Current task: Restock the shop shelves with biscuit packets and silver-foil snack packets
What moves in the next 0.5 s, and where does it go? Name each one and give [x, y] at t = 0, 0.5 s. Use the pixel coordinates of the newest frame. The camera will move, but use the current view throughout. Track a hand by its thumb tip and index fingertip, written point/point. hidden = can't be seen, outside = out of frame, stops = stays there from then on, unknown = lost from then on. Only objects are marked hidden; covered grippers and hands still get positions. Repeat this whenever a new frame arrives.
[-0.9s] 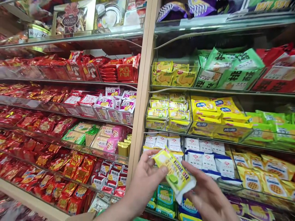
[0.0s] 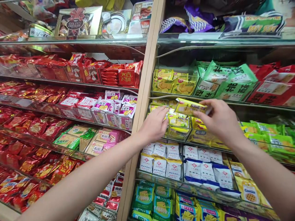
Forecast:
yellow lemon biscuit packet: [190, 107] [177, 110]
left hand: [168, 121]/[170, 111] [171, 116]/[164, 110]
right hand: [194, 113]/[198, 106] [181, 108]/[182, 105]

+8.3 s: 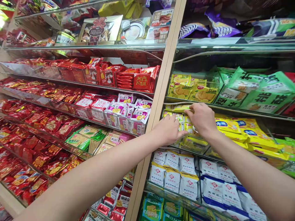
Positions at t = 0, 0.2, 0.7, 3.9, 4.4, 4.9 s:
yellow lemon biscuit packet: [182, 109] [179, 110] [178, 110] [204, 114] stops
yellow lemon biscuit packet: hidden hidden hidden outside outside [214, 220]
left hand: [190, 133]/[178, 123] [189, 135]/[178, 122] [192, 124]/[175, 109] outside [204, 208]/[199, 198] outside/[194, 179]
right hand: [186, 110]/[188, 109] [186, 111]/[185, 110] [181, 112]/[177, 112] unknown

